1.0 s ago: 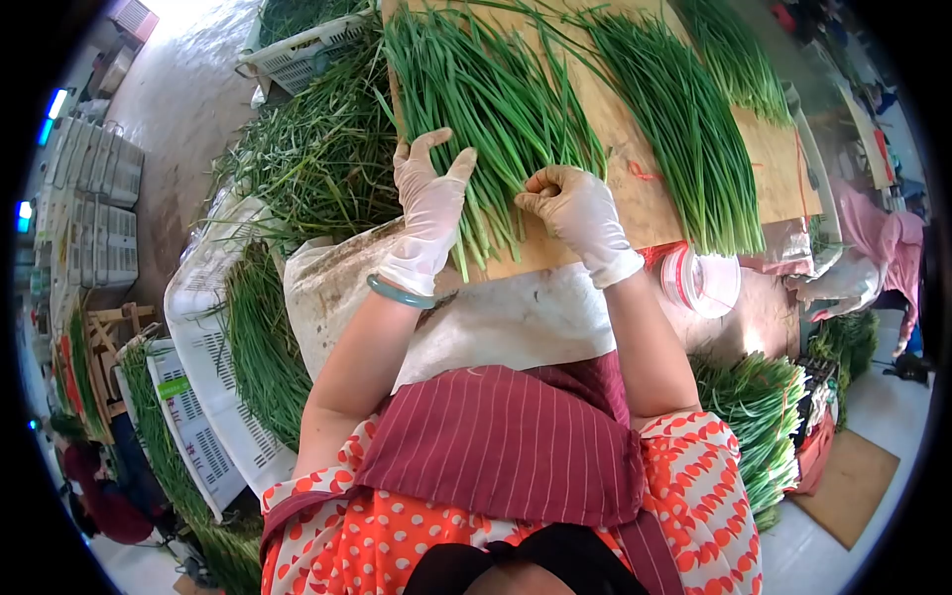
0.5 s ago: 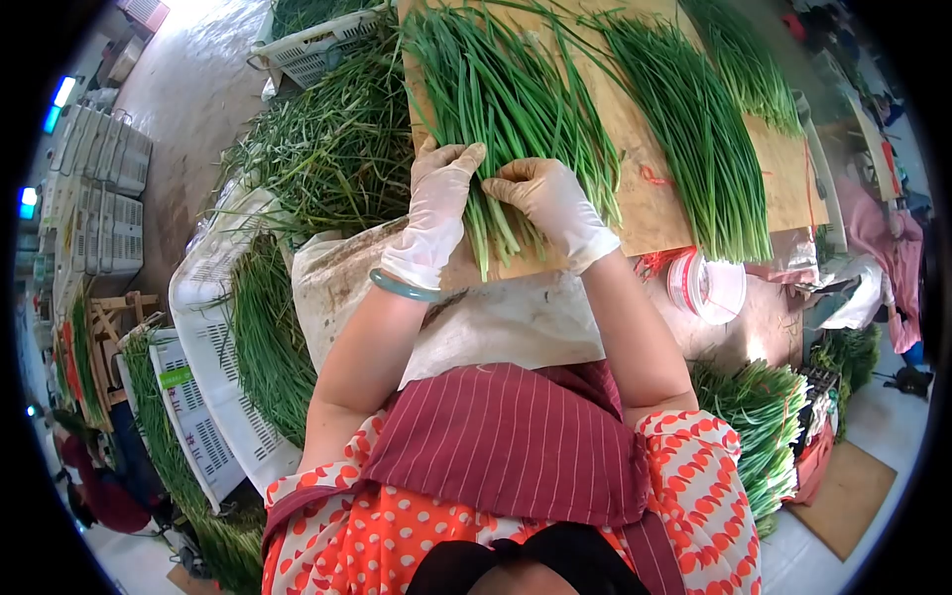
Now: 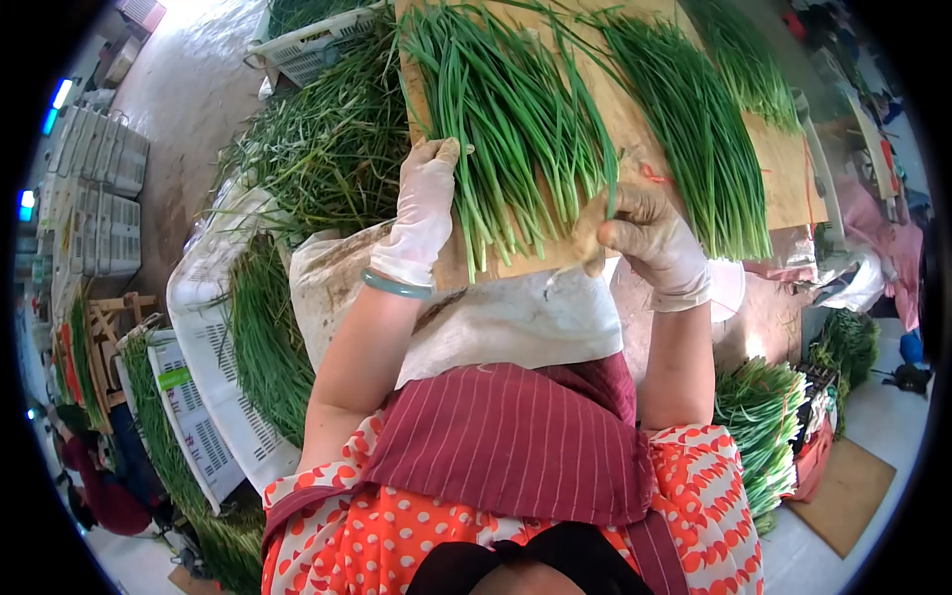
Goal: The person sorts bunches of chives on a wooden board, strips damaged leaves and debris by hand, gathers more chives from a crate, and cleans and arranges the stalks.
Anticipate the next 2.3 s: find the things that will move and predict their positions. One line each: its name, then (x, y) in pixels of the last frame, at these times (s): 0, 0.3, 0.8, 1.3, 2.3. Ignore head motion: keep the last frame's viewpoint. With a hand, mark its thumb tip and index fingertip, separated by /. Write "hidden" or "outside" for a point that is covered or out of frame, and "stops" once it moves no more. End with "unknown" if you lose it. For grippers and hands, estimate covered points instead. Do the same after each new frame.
left hand: (453, 139)/(464, 147) (476, 151)/(452, 144) (470, 159)/(418, 113) (452, 164)/(419, 119) (487, 165)/(433, 114)
right hand: (588, 226)/(572, 231) (530, 205)/(543, 196) (551, 190)/(562, 190) (504, 209)/(518, 200) (499, 186)/(502, 170)

